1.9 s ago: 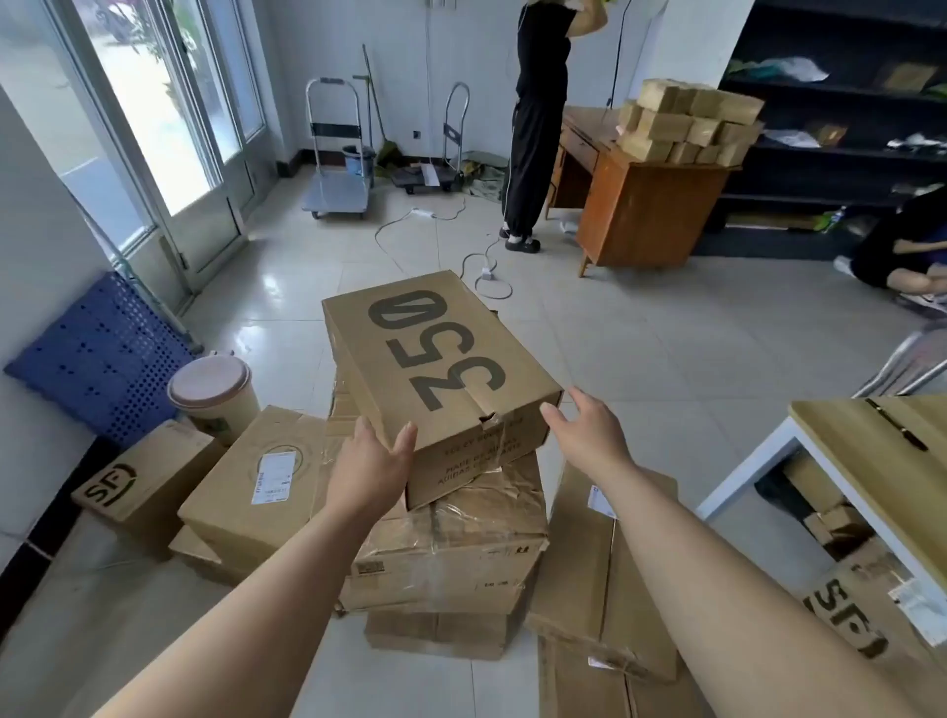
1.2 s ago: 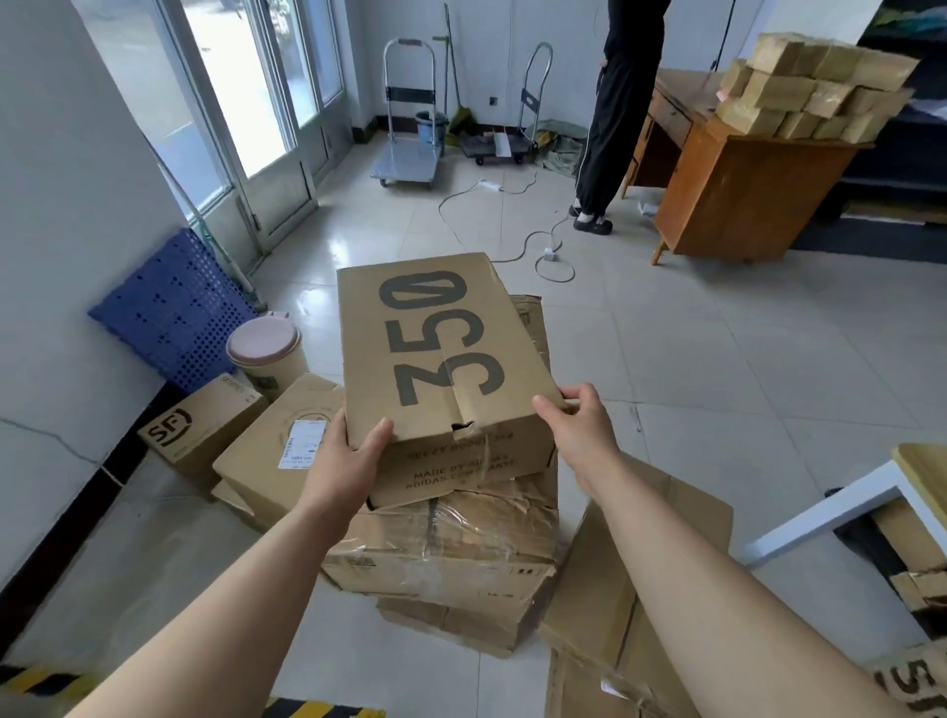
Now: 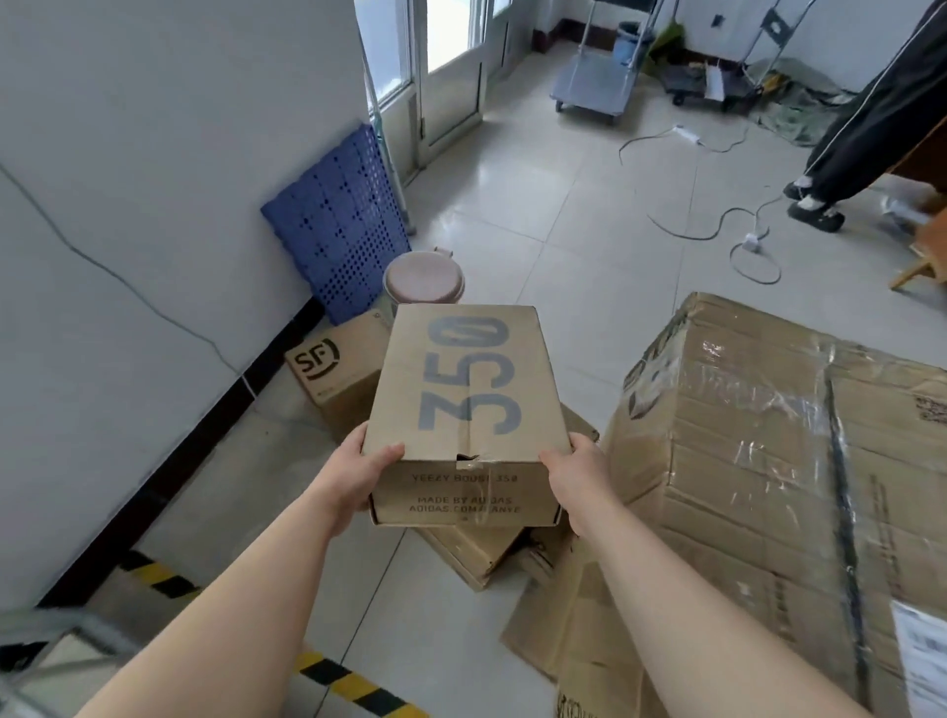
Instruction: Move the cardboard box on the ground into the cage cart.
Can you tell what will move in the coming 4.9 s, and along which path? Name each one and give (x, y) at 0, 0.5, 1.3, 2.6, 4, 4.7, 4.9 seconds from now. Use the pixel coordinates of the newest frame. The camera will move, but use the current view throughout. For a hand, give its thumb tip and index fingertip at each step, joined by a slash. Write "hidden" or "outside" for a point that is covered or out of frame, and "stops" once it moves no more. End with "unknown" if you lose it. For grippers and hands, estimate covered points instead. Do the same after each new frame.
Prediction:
shoe box marked 350: (466, 403) (471, 416) (471, 428) stops
worn, heavily taped cardboard box: (799, 489) (799, 489) (799, 489) (909, 516) hidden hidden hidden
left hand: (402, 442)/(389, 423) (422, 489)/(402, 469) outside/(716, 618) outside/(775, 645) unknown
right hand: (551, 449)/(545, 442) (527, 470)/(545, 469) outside outside unknown

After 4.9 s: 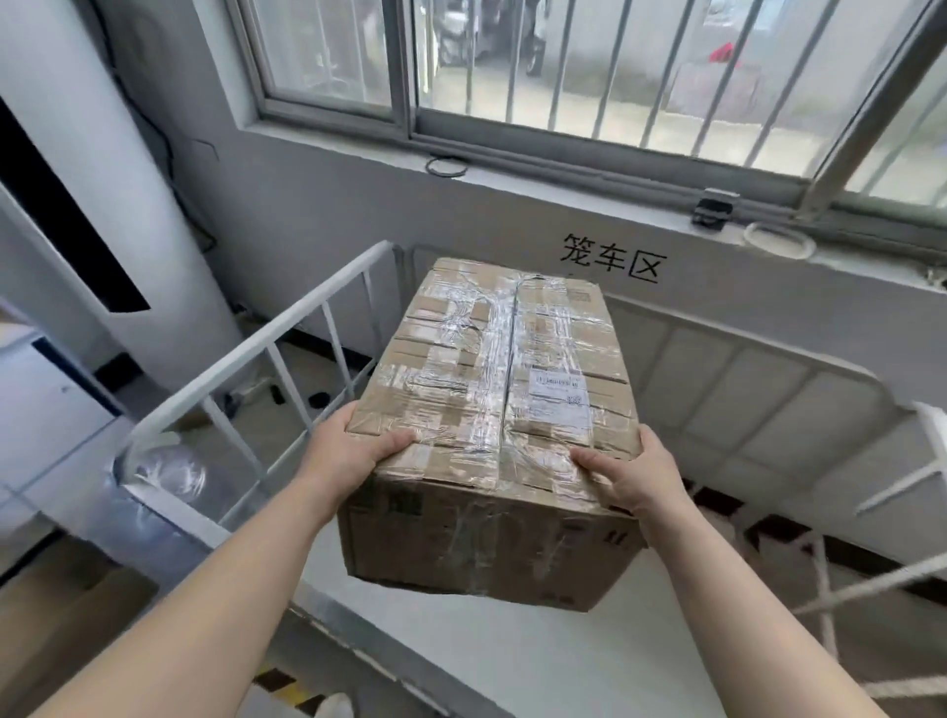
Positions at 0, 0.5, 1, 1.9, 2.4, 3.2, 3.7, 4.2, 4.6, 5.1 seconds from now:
worn, heavily taped cardboard box: (499, 415) (401, 403) (402, 422) (407, 436) (406, 438) (394, 416) (394, 416) hidden hidden hidden
left hand: (416, 433)/(387, 404) (340, 401)/(327, 391) (352, 424)/(338, 415) (350, 474)/(341, 454) (348, 478)/(336, 452) (415, 395)/(425, 384) (533, 546)/(565, 518) outside outside unknown
right hand: (568, 461)/(605, 433) (445, 432)/(481, 430) (427, 441)/(460, 444) (403, 495)/(454, 483) (407, 501)/(446, 489) (458, 441)/(488, 430) (591, 671)/(660, 672) outside unknown

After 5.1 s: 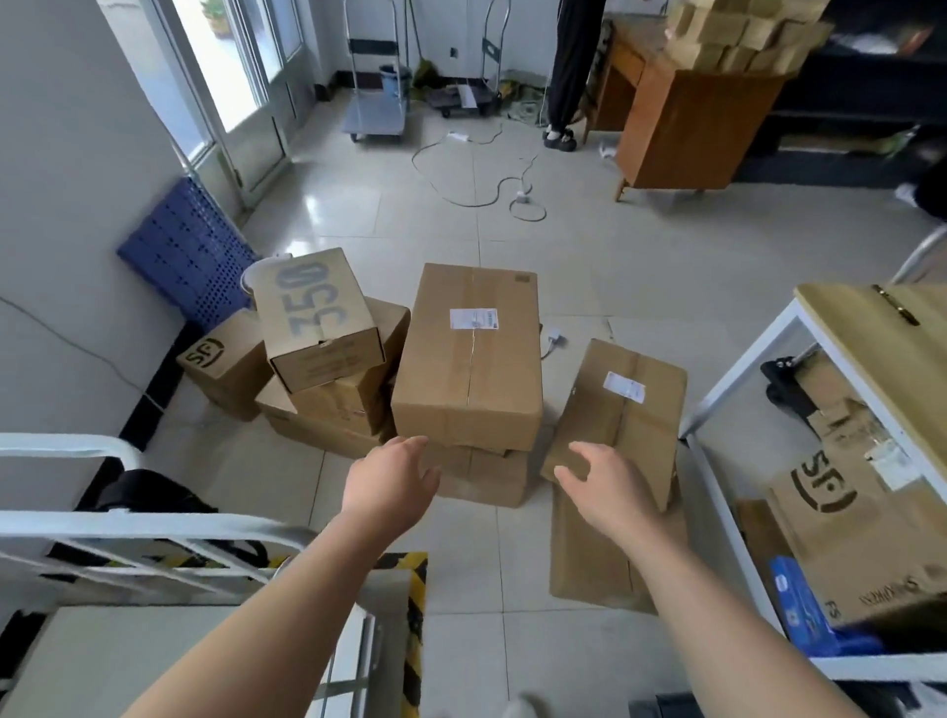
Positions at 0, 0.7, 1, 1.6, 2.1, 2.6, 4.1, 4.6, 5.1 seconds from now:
large cardboard box with handwriting: (472, 352) (472, 352) (472, 352) (472, 344) (480, 331) (486, 259) hidden hidden hidden
left hand: (440, 455)/(428, 430) (446, 371)/(429, 355) (437, 384)/(416, 361) (439, 383)/(400, 365) (441, 357)/(405, 342) (454, 299)/(393, 289) unknown
right hand: (559, 463)/(570, 438) (529, 377)/(537, 370) (513, 387)/(530, 372) (503, 382)/(536, 361) (518, 353)/(554, 337) (549, 289)/(587, 256) unknown

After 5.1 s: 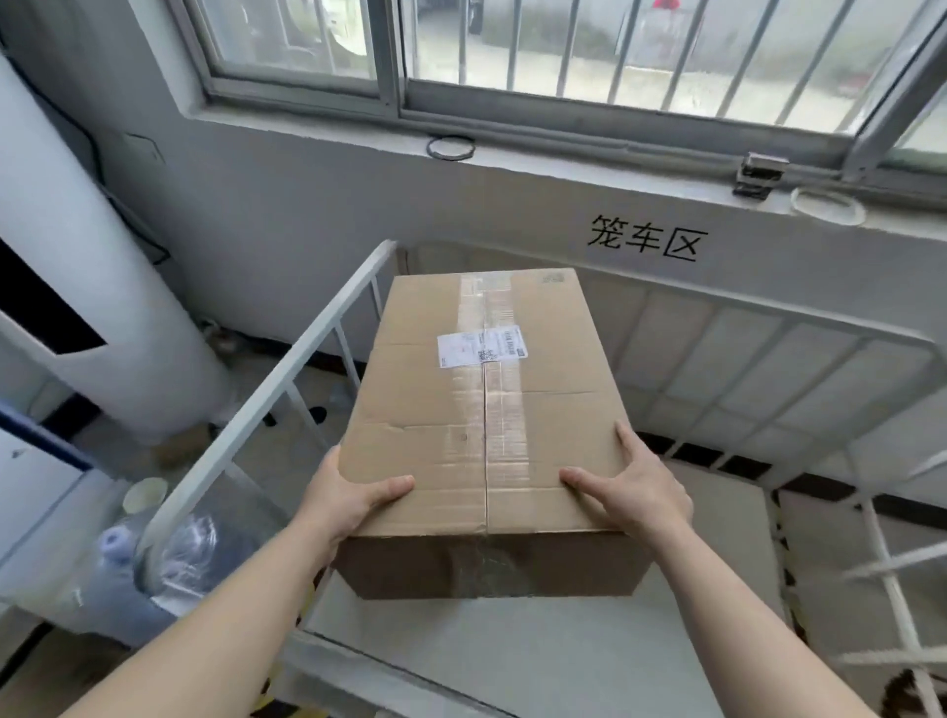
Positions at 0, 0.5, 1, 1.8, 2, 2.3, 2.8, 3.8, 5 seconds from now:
large cardboard box with handwriting: (485, 422) (443, 409) (434, 414) (430, 421) (428, 418) (423, 418) (423, 418) hidden hidden
left hand: (416, 481)/(372, 450) (387, 442)/(360, 420) (378, 460)/(355, 435) (369, 476)/(335, 444) (376, 462)/(361, 436) (417, 422)/(415, 399) (548, 471)/(558, 437) unknown
right hand: (564, 464)/(620, 415) (486, 451)/(543, 431) (460, 473)/(515, 455) (450, 495)/(503, 471) (464, 486)/(497, 470) (501, 459)/(526, 437) (634, 547)/(686, 523) unknown

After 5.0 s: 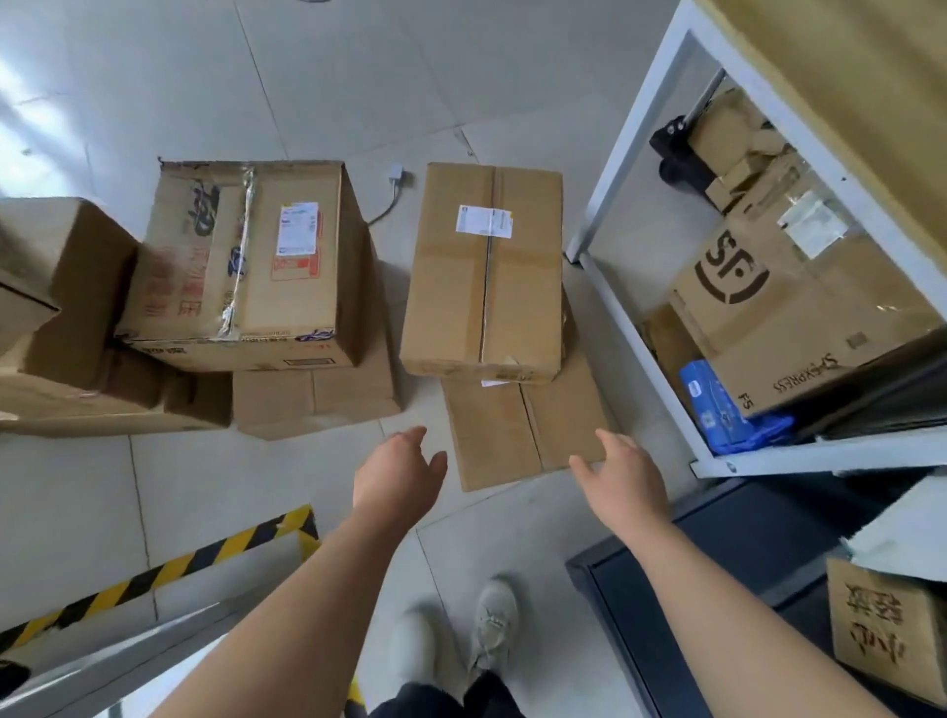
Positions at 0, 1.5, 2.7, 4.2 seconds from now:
wide cardboard box with clear tape: (525, 415) (506, 437) (476, 630) hidden
left hand: (439, 445)/(418, 417) (475, 471)/(429, 455) (399, 592)/(349, 574) unknown
right hand: (576, 451)/(600, 425) (553, 462)/(603, 456) (559, 617)/(581, 627) unknown

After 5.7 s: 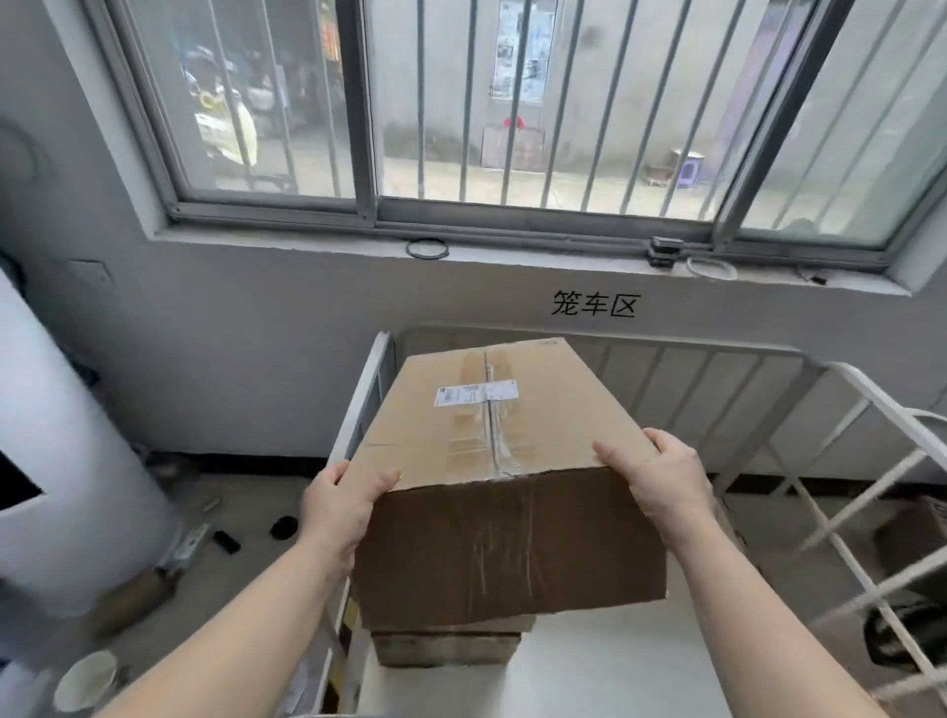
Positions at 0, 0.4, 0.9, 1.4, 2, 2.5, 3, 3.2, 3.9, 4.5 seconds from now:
wide cardboard box with clear tape: (503, 474) (469, 475) (454, 458) (453, 458) (459, 458) (459, 456) (530, 461) (595, 464) (653, 526) (604, 548)
left hand: (396, 472)/(380, 469) (397, 496)/(366, 483) (395, 530)/(351, 509) (390, 525)/(338, 504) (395, 539)/(346, 511) (408, 530)/(354, 503) (476, 519)/(424, 490) (550, 520)/(488, 496) (634, 579)/(582, 566) (590, 611)/(546, 595)
right hand: (597, 438)/(622, 446) (547, 506)/(568, 494) (518, 524)/(538, 506) (511, 521)/(540, 493) (519, 538)/(542, 501) (513, 531)/(549, 495) (592, 523)/(616, 495) (665, 526)/(688, 498) (721, 574)/(729, 548) (660, 608)/(671, 581)

